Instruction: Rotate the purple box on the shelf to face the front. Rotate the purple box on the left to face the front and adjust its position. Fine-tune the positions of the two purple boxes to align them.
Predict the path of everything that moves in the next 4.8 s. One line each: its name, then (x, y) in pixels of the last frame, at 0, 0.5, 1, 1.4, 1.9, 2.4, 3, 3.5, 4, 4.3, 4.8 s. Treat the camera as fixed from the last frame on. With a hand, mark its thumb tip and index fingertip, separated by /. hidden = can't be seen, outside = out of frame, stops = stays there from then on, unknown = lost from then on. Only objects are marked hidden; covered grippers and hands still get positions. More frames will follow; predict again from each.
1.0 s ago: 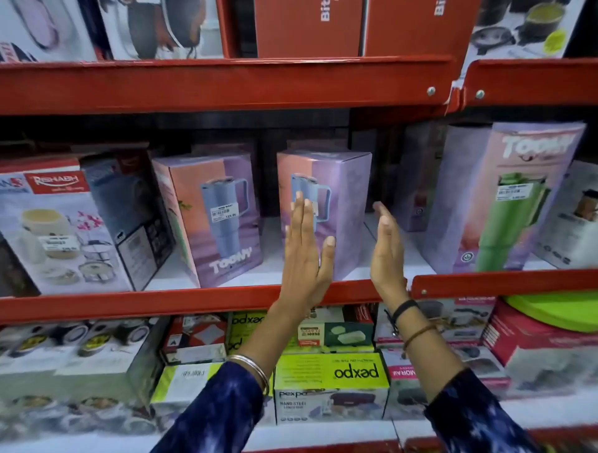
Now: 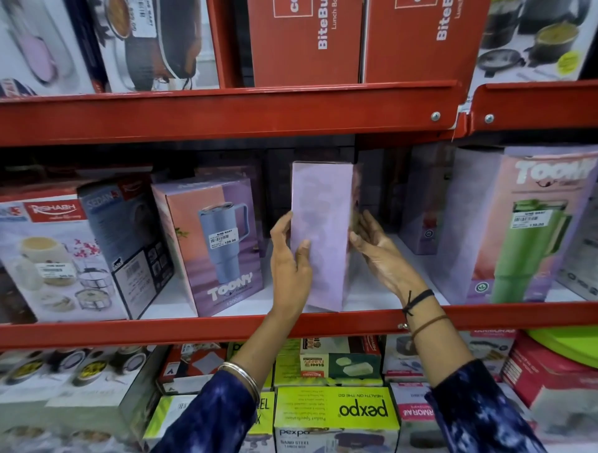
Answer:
purple Toony tumbler box: (213, 245) (213, 245) (213, 245) (213, 245) (213, 240) (216, 241) (212, 238) (217, 240) (206, 244) (198, 252) (198, 252)
left hand: (306, 238)/(294, 214) (310, 242)/(290, 212) (294, 240)/(284, 215) (193, 248)/(189, 219) (173, 246)/(174, 229) (160, 235)/(186, 228) (132, 219)/(172, 217) (141, 240)/(171, 226) (114, 261)/(160, 235) (86, 280)/(149, 247) (136, 291)/(156, 260)
right hand: (346, 240)/(361, 213) (363, 236)/(371, 216) (361, 242)/(368, 230) (273, 257)/(280, 234) (180, 282)/(225, 247) (185, 273)/(240, 237) (203, 269)/(256, 222) (231, 263)/(252, 234) (264, 254)/(253, 251) (268, 267)/(254, 262) (278, 280)/(262, 268)

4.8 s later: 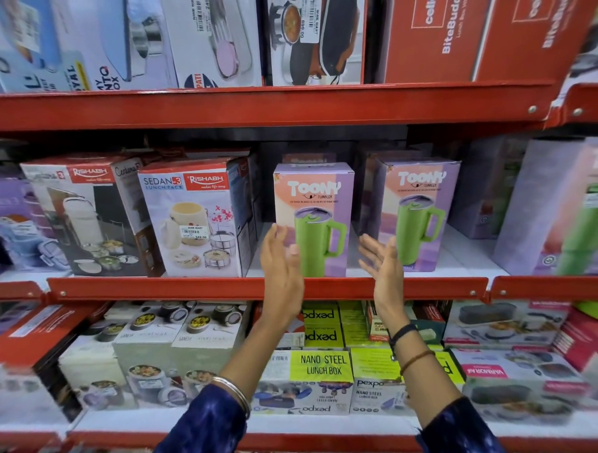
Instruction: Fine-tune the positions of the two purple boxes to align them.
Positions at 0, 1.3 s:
left hand: (290, 243)/(287, 223) (391, 234)/(381, 219)
right hand: (392, 241)/(363, 236) (500, 231)/(452, 229)

